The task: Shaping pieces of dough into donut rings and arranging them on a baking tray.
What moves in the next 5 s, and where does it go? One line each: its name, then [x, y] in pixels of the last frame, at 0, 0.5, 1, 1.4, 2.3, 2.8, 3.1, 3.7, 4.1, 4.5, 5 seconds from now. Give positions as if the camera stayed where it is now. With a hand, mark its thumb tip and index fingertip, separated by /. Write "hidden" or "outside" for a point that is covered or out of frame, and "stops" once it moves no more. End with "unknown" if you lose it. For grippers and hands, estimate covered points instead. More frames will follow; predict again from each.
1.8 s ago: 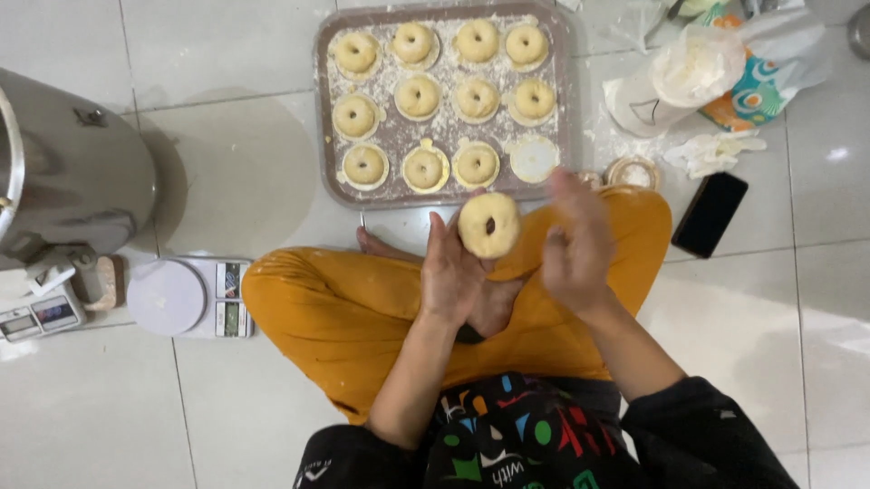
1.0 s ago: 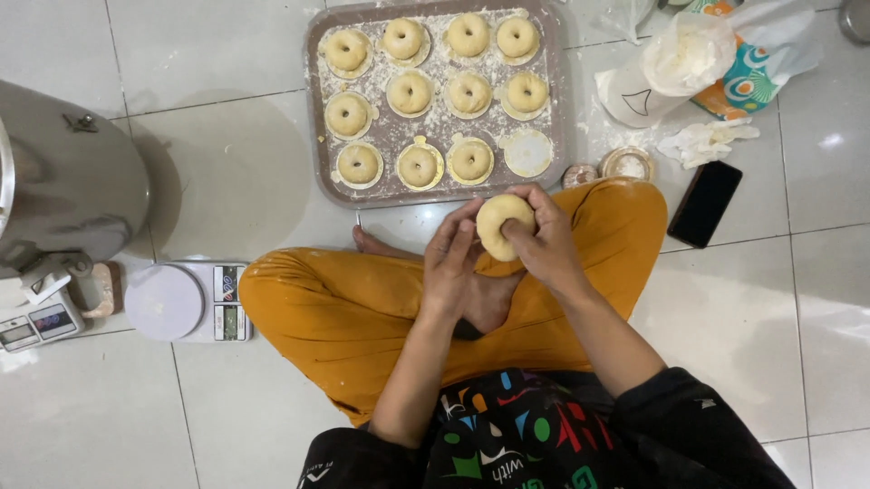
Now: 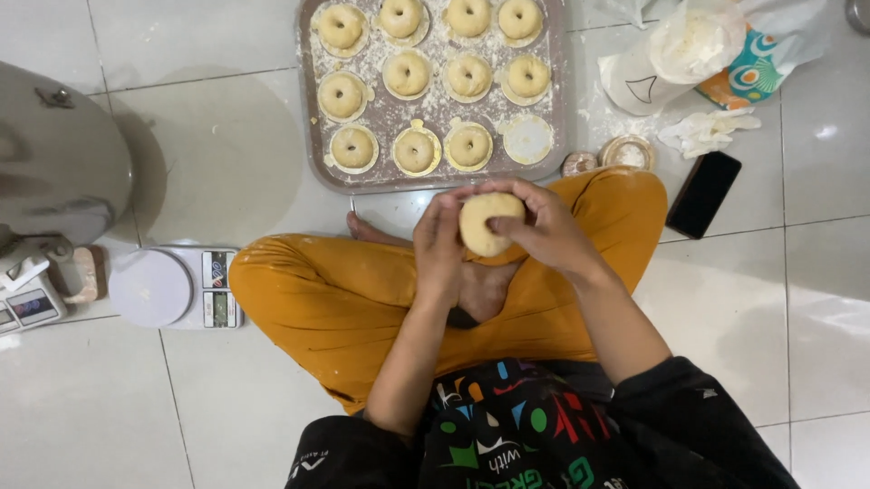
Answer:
pale dough ring: [491, 223] [474, 215] [472, 215] [491, 200] [499, 213] [497, 213] [495, 217] [475, 228] [480, 230] [485, 212] [497, 225]
left hand: [445, 195]/[472, 188] [464, 210]/[459, 179] [424, 200]/[467, 179] [426, 193]/[479, 179] [463, 211]/[468, 182] [460, 208]/[480, 194] [460, 210]/[474, 192] [476, 218]/[467, 186] [433, 205]/[479, 184] [473, 216]/[473, 174] [464, 218]/[468, 196]
right hand: [488, 221]/[480, 186] [510, 194]/[507, 185] [519, 237]/[502, 219] [500, 239]/[461, 215] [501, 213]/[506, 184] [502, 211]/[496, 178] [495, 211]/[489, 184] [491, 204]/[493, 204] [528, 202]/[504, 176] [487, 226]/[486, 191] [498, 221]/[486, 193]

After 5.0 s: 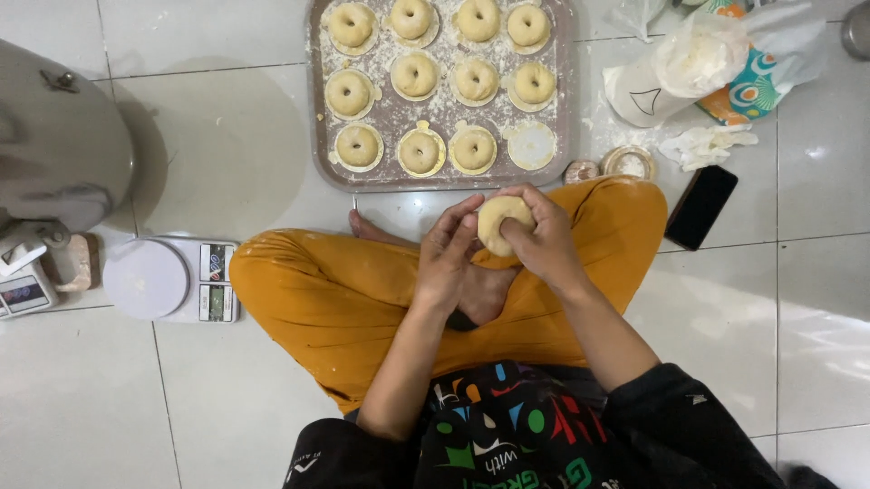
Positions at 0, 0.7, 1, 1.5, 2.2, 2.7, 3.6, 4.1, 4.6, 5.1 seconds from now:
pale dough ring: [504, 224] [502, 217] [501, 215] [495, 208] [475, 205] [473, 209] [494, 192] [543, 127] [556, 118] [554, 119]
left hand: [472, 216]/[477, 194] [463, 212]/[481, 205] [473, 223]/[481, 207] [462, 208]/[476, 203] [445, 210]/[463, 190] [443, 209]/[457, 190] [465, 191]/[480, 183] [539, 124]/[525, 120] [533, 104]/[542, 109] [536, 114]/[537, 107]
right hand: [505, 221]/[494, 192] [504, 212]/[490, 183] [502, 212]/[483, 184] [496, 206]/[482, 180] [504, 188]/[482, 165] [483, 207]/[472, 162] [494, 188]/[485, 160] [557, 128]/[550, 102] [557, 115]/[554, 75] [554, 112]/[550, 96]

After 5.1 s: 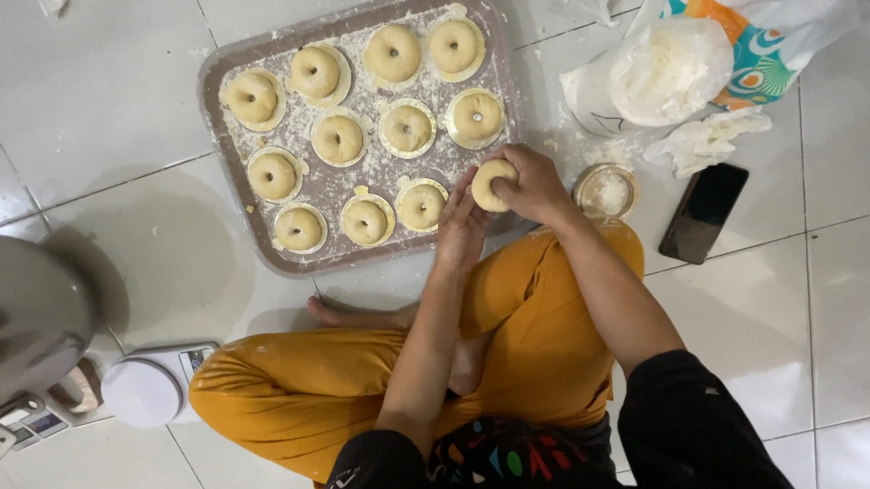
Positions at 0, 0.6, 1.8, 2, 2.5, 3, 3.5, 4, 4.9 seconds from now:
left hand: [471, 187]/[475, 169] [458, 186]/[478, 176] [501, 201]/[496, 185] [497, 211]/[486, 184] [476, 177]/[474, 162] [467, 198]/[458, 176] [473, 210]/[459, 187] [489, 185]/[476, 157] [499, 213]/[492, 194]
right hand: [491, 180]/[486, 156] [488, 180]/[493, 160] [511, 173]/[496, 164] [513, 173]/[496, 164] [502, 185]/[497, 181] [510, 172]/[497, 149] [506, 198]/[493, 195] [504, 183]/[498, 158] [523, 181]/[514, 159]

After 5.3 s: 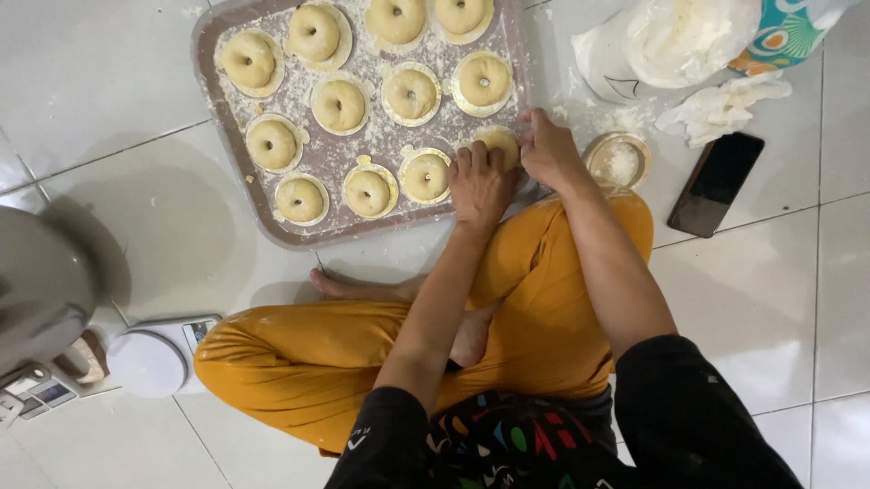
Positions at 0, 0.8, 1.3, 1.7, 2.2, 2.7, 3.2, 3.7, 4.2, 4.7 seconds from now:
pale dough ring: [339, 105] [339, 105] [339, 105] [339, 105] [339, 105] [339, 105] [332, 99] [329, 117] [327, 197] [340, 310]
left hand: [517, 170]/[495, 163] [498, 181]/[465, 133] [495, 188]/[461, 154] [494, 189]/[469, 157] [326, 223]/[290, 199] [276, 206]/[244, 194] [295, 189]/[295, 155] [274, 164]/[261, 137] [256, 246]/[244, 198] [209, 399]/[250, 336]
right hand: [526, 145]/[521, 122] [513, 149]/[501, 147] [520, 139]/[512, 133] [521, 145]/[517, 129] [526, 133]/[522, 90] [516, 147]/[531, 108] [314, 96]/[306, 70] [295, 125]/[291, 97] [272, 225]/[260, 176] [278, 392]/[235, 322]

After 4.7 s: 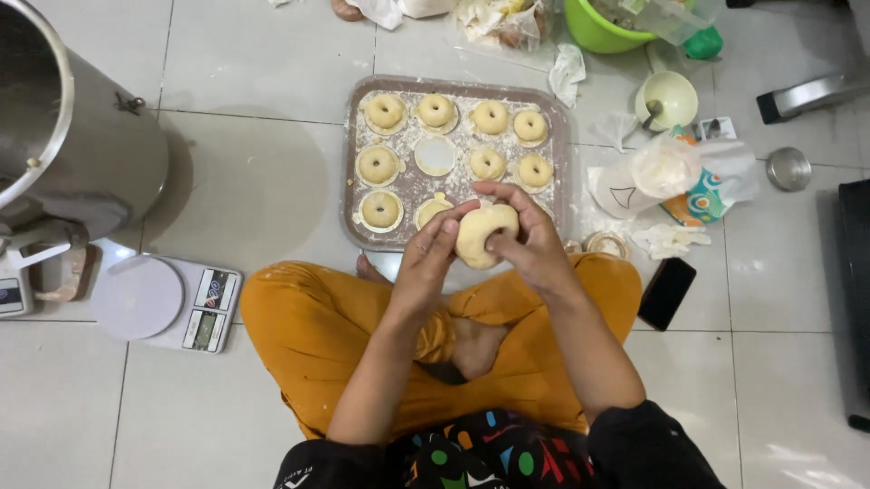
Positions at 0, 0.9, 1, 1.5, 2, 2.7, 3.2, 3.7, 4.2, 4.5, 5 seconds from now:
pale dough ring: [487, 235] [502, 263] [505, 265] [503, 265] [498, 268] [483, 250] [483, 244] [477, 235] [460, 220] [441, 179] [433, 160]
left hand: [452, 222]/[474, 201] [472, 265]/[491, 251] [477, 274]/[492, 256] [478, 266]/[480, 240] [470, 265]/[481, 257] [459, 246]/[470, 243] [463, 220]/[479, 224] [460, 223]/[469, 222] [436, 201]/[447, 208] [444, 166]/[433, 168] [422, 148]/[411, 140]
right hand: [485, 240]/[479, 183] [515, 262]/[495, 235] [516, 262]/[495, 234] [510, 274]/[484, 234] [503, 274]/[482, 237] [520, 254]/[495, 211] [491, 232]/[482, 206] [490, 218]/[477, 198] [492, 217]/[470, 188] [460, 179]/[449, 147] [452, 158]/[450, 129]

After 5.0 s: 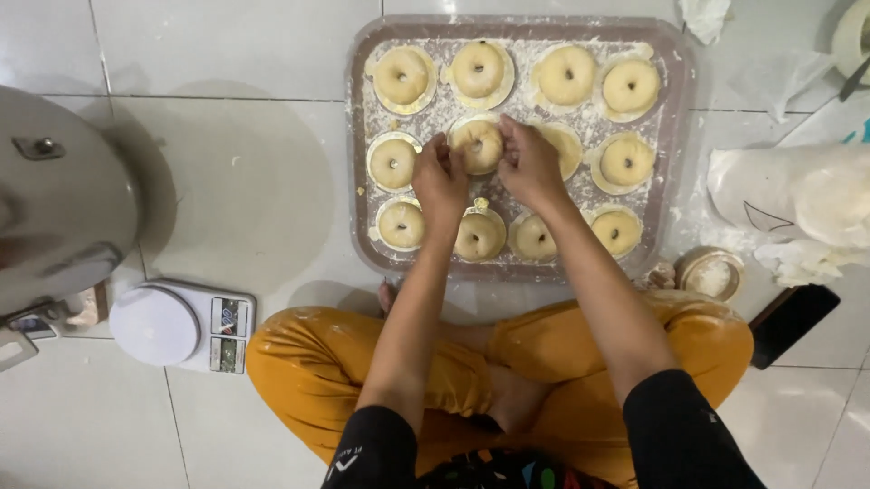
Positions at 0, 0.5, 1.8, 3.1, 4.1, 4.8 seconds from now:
pale dough ring: [477, 145] [475, 143] [520, 315] outside [522, 438] [486, 210]
left hand: [458, 150]/[442, 136] [460, 156]/[470, 136] [499, 302]/[495, 267] outside/[536, 486] [470, 424]/[498, 409] [487, 201]/[465, 192]
right hand: [503, 165]/[502, 117] [503, 153]/[500, 132] [507, 333]/[506, 267] outside [575, 470]/[549, 398] [492, 216]/[502, 181]

